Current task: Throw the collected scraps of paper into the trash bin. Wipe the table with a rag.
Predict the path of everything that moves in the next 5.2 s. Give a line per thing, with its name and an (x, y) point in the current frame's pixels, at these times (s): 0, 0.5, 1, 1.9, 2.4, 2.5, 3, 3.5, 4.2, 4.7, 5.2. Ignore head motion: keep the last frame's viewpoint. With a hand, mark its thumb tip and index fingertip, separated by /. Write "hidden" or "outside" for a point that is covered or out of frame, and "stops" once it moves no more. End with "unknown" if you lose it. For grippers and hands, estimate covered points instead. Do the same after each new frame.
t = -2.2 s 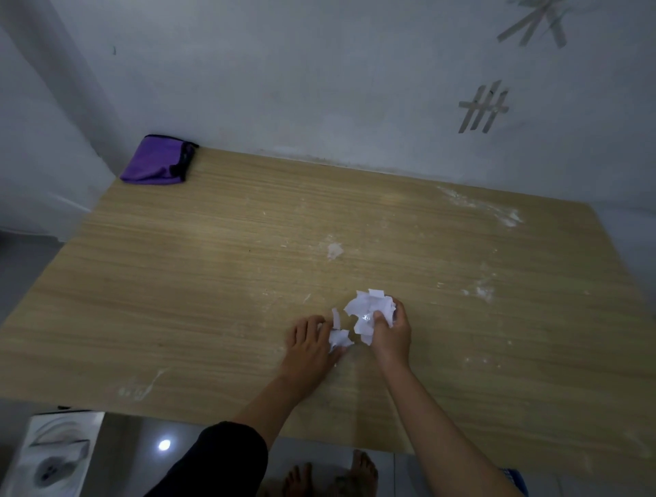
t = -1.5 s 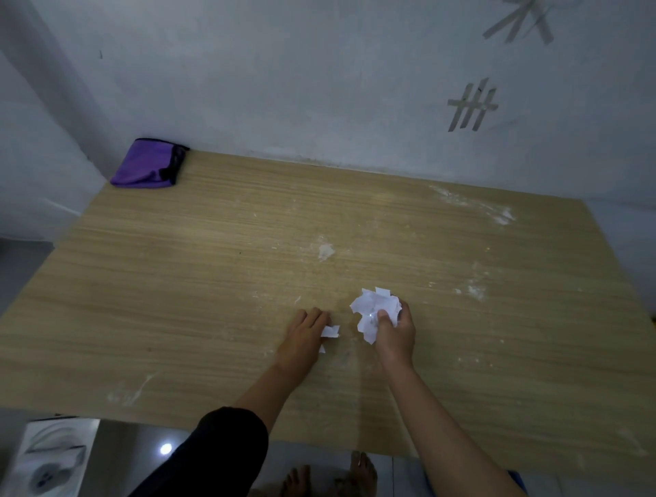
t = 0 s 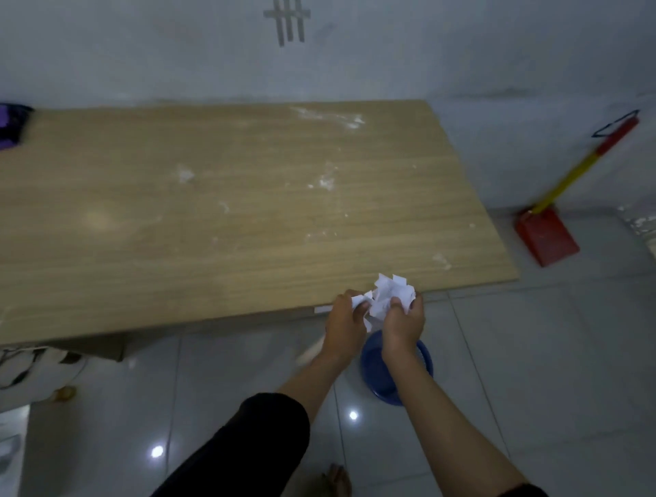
bunch of white paper scraps: (392, 294) (415, 352) (406, 368) (383, 373) (383, 373) (383, 373) (383, 373) hidden hidden hidden hidden
small bunch of white paper scraps: (361, 304) (376, 347) (392, 354) hidden hidden hidden hidden hidden hidden hidden hidden
purple rag with black trim: (10, 124) (10, 124) (10, 124) (10, 124) (10, 124) (10, 124) (10, 124) (10, 124) (10, 124) (10, 124) outside
left hand: (366, 298)/(366, 316) (375, 346)/(375, 346) (403, 361)/(399, 359) (395, 358)/(402, 356) (394, 332)/(403, 329) (381, 314)/(388, 311) (226, 254)/(223, 245) (44, 225)/(27, 206) outside outside outside
right hand: (398, 301)/(402, 289) (422, 352)/(424, 349) (405, 363)/(413, 360) (423, 366)/(416, 368) (425, 323)/(422, 323) (418, 305)/(416, 303) (287, 249)/(278, 235) (117, 222)/(114, 202) (16, 153)/(15, 130) outside outside

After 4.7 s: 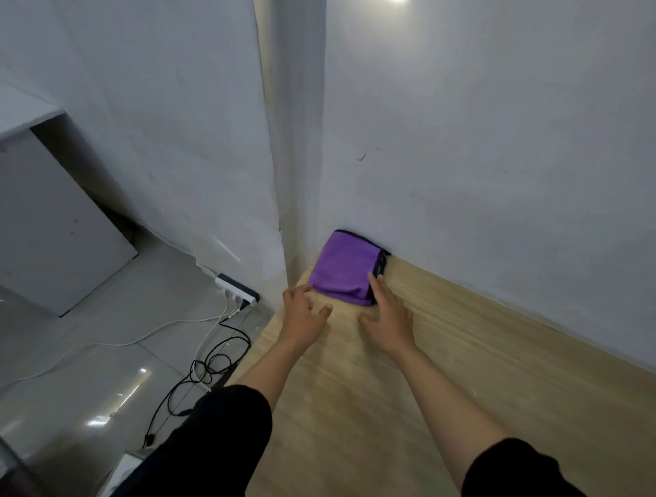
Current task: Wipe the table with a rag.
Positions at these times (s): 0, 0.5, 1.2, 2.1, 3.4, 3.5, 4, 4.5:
purple rag with black trim: (347, 267) (345, 303) (320, 491) (364, 352) (345, 365) (371, 371) (262, 466) (377, 496)
left hand: (330, 303)/(313, 286) (351, 294)/(359, 307) (294, 476)/(299, 479) (253, 397)/(252, 362) (298, 392)/(295, 346) (286, 400)/(286, 357) outside/(206, 432) outside/(167, 476)
right hand: (361, 314)/(368, 274) (354, 327)/(357, 322) (342, 472)/(354, 439) (326, 374)/(346, 335) (320, 403)/(321, 375) (348, 405)/(349, 374) outside/(234, 474) outside/(356, 482)

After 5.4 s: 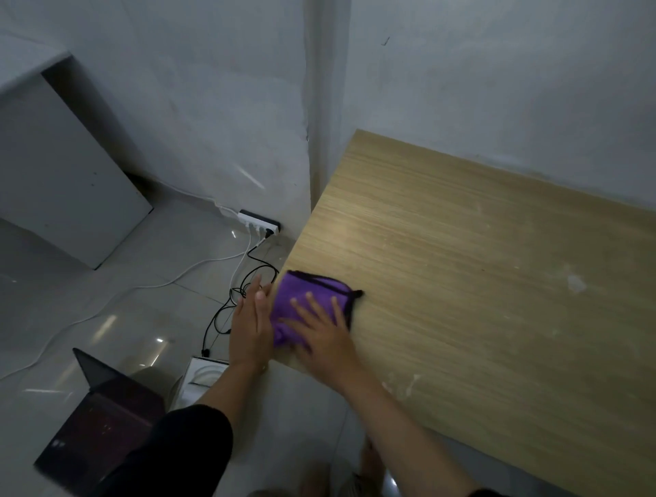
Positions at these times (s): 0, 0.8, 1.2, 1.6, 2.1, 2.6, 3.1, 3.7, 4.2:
purple rag with black trim: (312, 308) (374, 231) (497, 206) (406, 179) (405, 151) (518, 190) (437, 258) (467, 279) (374, 273)
left hand: (261, 292)/(264, 276) (364, 225)/(354, 210) (385, 207)/(373, 197) (393, 162)/(392, 154) (377, 147)/(370, 139) (406, 168)/(402, 159) (409, 222)/(401, 209) (497, 310)/(475, 283) (394, 279)/(373, 261)
right hand: (293, 340)/(286, 318) (361, 261)/(350, 243) (473, 209)/(477, 197) (393, 199)/(385, 182) (392, 159)/(385, 153) (496, 195)/(498, 185) (434, 290)/(420, 268) (561, 332)/(546, 317) (582, 347)/(566, 333)

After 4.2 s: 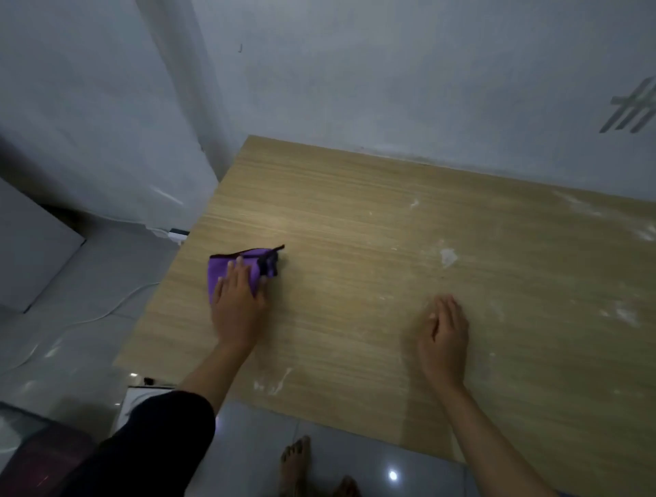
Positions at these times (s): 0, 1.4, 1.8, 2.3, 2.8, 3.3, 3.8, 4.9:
purple rag with black trim: (241, 274) (407, 318) (324, 292) (406, 221) (415, 212) (342, 170) (463, 184) (543, 268)
left hand: (259, 278)/(242, 262) (394, 329)/(394, 320) (353, 302)/(341, 284) (390, 209)/(392, 206) (428, 224)/(422, 207) (361, 169)/(343, 163) (459, 191)/(464, 177) (402, 262)/(396, 251)
right hand: (437, 315)/(435, 304) (469, 370)/(464, 346) (491, 333)/(487, 315) (488, 273)/(485, 265) (489, 246)/(493, 238) (494, 231)/(498, 225) (518, 228)/(527, 219) (531, 274)/(527, 277)

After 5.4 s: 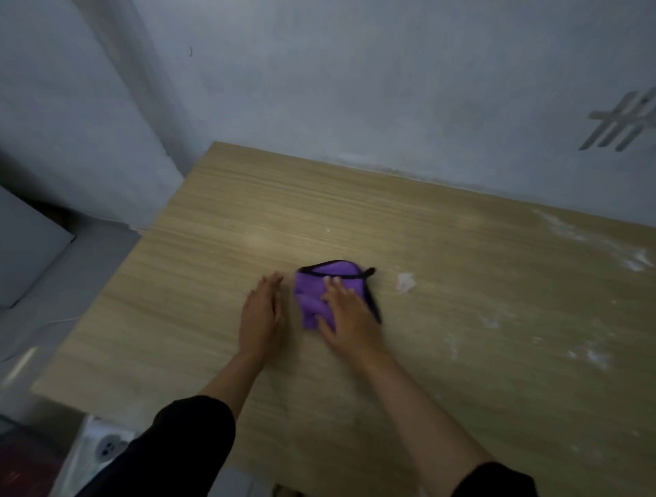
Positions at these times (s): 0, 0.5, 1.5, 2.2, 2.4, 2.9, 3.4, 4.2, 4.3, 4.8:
purple rag with black trim: (334, 293) (319, 344) (431, 435) (437, 298) (494, 268) (453, 209) (586, 254) (482, 320) (484, 339) (484, 402)
left hand: (277, 295)/(280, 278) (271, 333)/(282, 304) (271, 362)/(290, 331) (331, 284)/(336, 269) (357, 255)/(355, 241) (398, 231)/(382, 216) (456, 250)/(443, 231) (445, 310)/(432, 287) (435, 320)/(430, 297) (417, 372)/(417, 336)
right hand: (321, 317)/(326, 295) (307, 367)/(327, 334) (402, 442)/(420, 405) (416, 308)/(427, 289) (474, 267)/(485, 261) (432, 218)/(436, 204) (573, 247)/(578, 252) (463, 334)/(468, 311) (460, 352)/(465, 327) (458, 415)/(467, 392)

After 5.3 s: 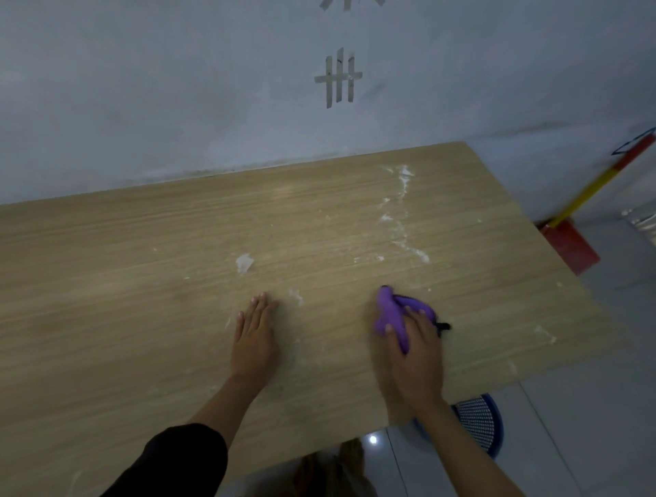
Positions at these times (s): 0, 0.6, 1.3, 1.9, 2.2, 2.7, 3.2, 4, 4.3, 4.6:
purple rag with black trim: (406, 318) (383, 297) (245, 247) (321, 175) (317, 173) (387, 137) (435, 153) (446, 155) (432, 179) (435, 162)
left hand: (270, 327)/(271, 299) (299, 335)/(295, 288) (288, 251)/(254, 239) (330, 187)/(311, 175) (341, 177)/(325, 163) (378, 140)/(376, 129) (426, 146)/(426, 141) (396, 156)/(399, 153) (357, 186)/(356, 178) (356, 198)/(356, 190)
right hand: (390, 327)/(401, 308) (373, 315)/(369, 298) (414, 258)/(404, 251) (439, 206)/(429, 200) (446, 197)/(446, 188) (445, 201)/(447, 189) (466, 190)/(462, 178) (462, 166)/(452, 150) (440, 196)/(432, 179) (449, 175)/(441, 158)

